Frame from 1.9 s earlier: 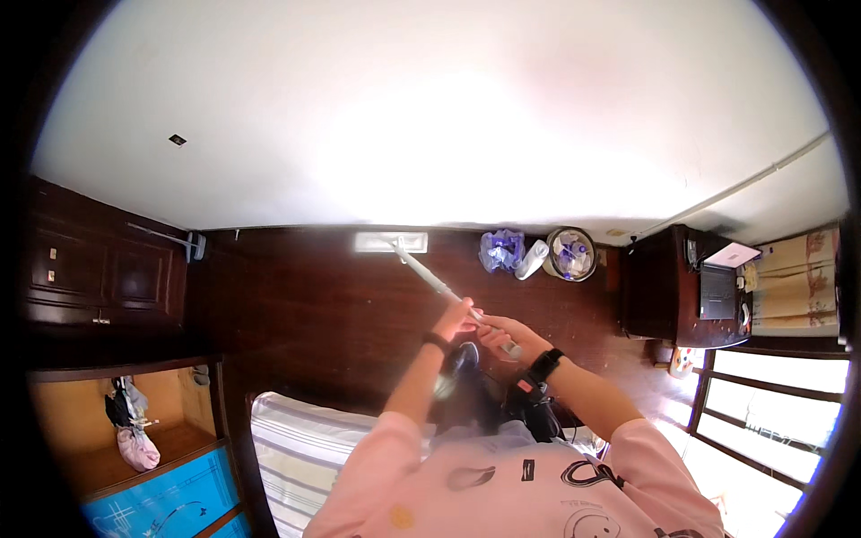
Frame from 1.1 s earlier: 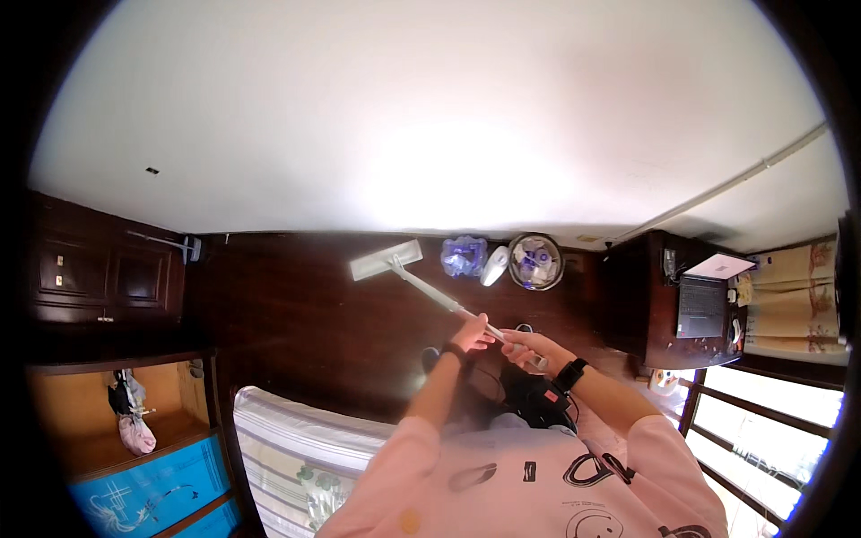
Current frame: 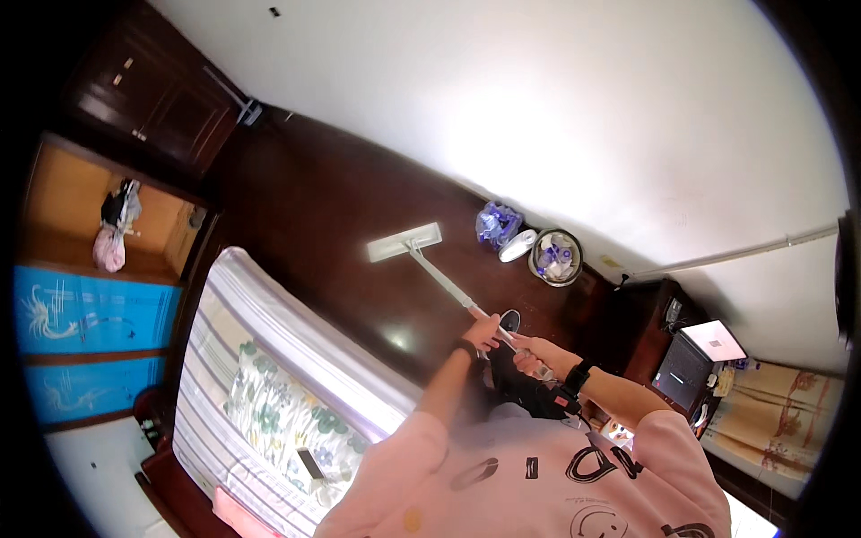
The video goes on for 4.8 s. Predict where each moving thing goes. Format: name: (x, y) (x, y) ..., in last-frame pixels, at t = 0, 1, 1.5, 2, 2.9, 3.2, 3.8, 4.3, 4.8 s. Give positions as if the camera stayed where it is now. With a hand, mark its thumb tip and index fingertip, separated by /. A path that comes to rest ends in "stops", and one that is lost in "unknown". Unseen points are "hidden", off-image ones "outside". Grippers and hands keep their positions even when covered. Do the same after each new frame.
white flat mop: (445, 282) (533, 333) (490, 311) (449, 289) (564, 338) (572, 333) (542, 313) (415, 314) (362, 329)
left hand: (499, 314)/(501, 330) (587, 353)/(581, 367) (542, 331)/(535, 340) (491, 315)/(475, 306) (598, 375)/(600, 361) (620, 361)/(614, 351) (601, 322)/(590, 315) (474, 309)/(464, 306) (423, 345)/(425, 336)
right hand: (514, 340)/(512, 342) (620, 381)/(609, 373) (569, 366)/(556, 352) (512, 335)/(505, 328) (645, 393)/(636, 385) (653, 376)/(648, 362) (634, 332)/(634, 321) (497, 307)/(494, 299) (439, 351)/(433, 345)

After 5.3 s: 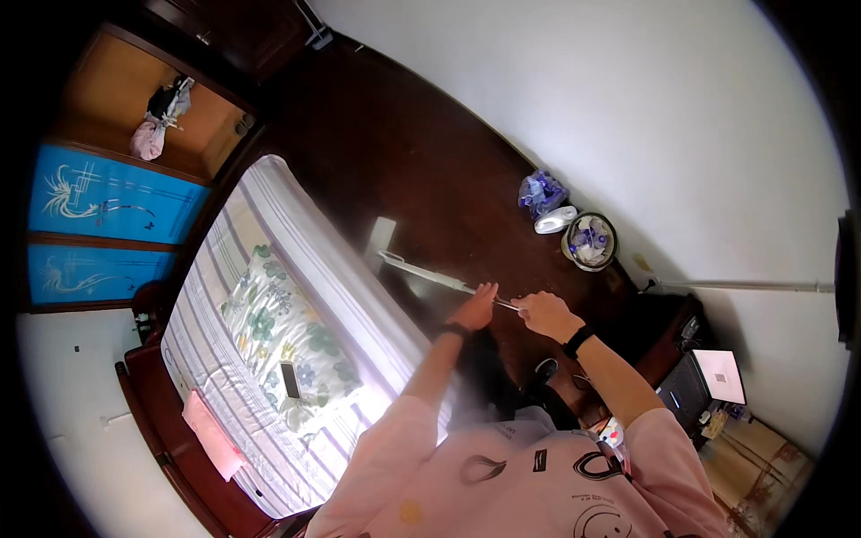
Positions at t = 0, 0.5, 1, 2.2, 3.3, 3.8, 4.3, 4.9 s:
white flat mop: (435, 277) (515, 354) (475, 358) (515, 407) (489, 359) (510, 380) (581, 440) (558, 387)
left hand: (488, 307)/(494, 286) (570, 360)/(569, 352) (545, 363)/(539, 356) (559, 418)/(558, 412) (519, 387)/(520, 376) (543, 403)/(541, 377) (588, 462)/(599, 451) (566, 422)/(572, 413)
right hand: (524, 312)/(517, 305) (614, 381)/(607, 372) (576, 386)/(575, 371) (590, 454)/(583, 444) (556, 427)/(553, 417) (574, 443)/(573, 431) (610, 505)/(611, 499) (591, 467)/(594, 458)

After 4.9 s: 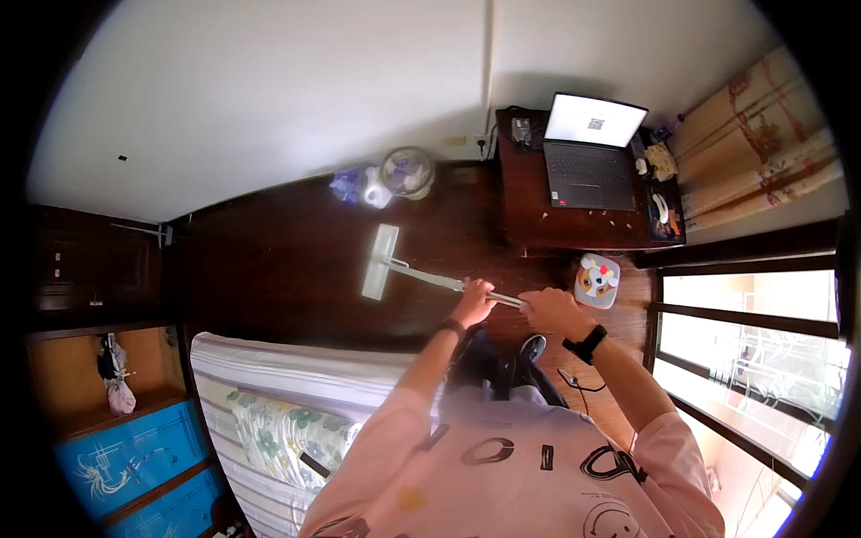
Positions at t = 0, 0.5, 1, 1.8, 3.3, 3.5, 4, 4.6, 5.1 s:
white flat mop: (436, 280) (396, 265) (474, 290) (503, 276) (495, 253) (499, 254) (534, 316) (537, 325) (516, 278)
left hand: (499, 301)/(496, 289) (432, 286)/(428, 275) (509, 320)/(511, 312) (536, 320)/(538, 310) (528, 301)/(529, 289) (530, 298)/(531, 282) (551, 345)/(553, 335) (546, 358)/(544, 350) (531, 323)/(523, 310)
right hand: (531, 310)/(531, 300) (465, 309)/(463, 311) (557, 356)/(550, 352) (553, 358)/(551, 360) (538, 348)/(539, 344) (546, 338)/(548, 340) (568, 397)/(566, 393) (557, 403)/(557, 403) (535, 365)/(532, 362)

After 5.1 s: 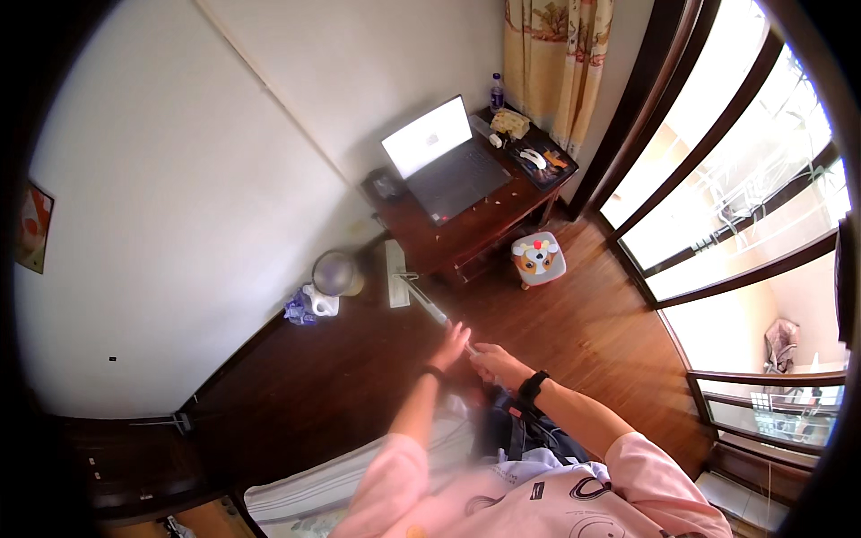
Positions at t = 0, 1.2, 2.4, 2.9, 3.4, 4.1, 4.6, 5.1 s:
white flat mop: (426, 304) (549, 389) (432, 364) (442, 373) (583, 375) (541, 352) (443, 383) (425, 407)
left hand: (471, 331)/(464, 326) (578, 376)/(579, 363) (475, 357)/(474, 352) (476, 372)/(474, 358) (619, 382)/(623, 369) (594, 329)/(585, 326) (496, 361)/(489, 361) (480, 389)/(470, 379)
right hand: (478, 360)/(476, 359) (639, 394)/(637, 371) (499, 344)/(487, 345) (507, 382)/(491, 376) (682, 377)/(668, 373) (631, 290)/(625, 288) (506, 333)/(503, 331) (498, 372)/(486, 374)

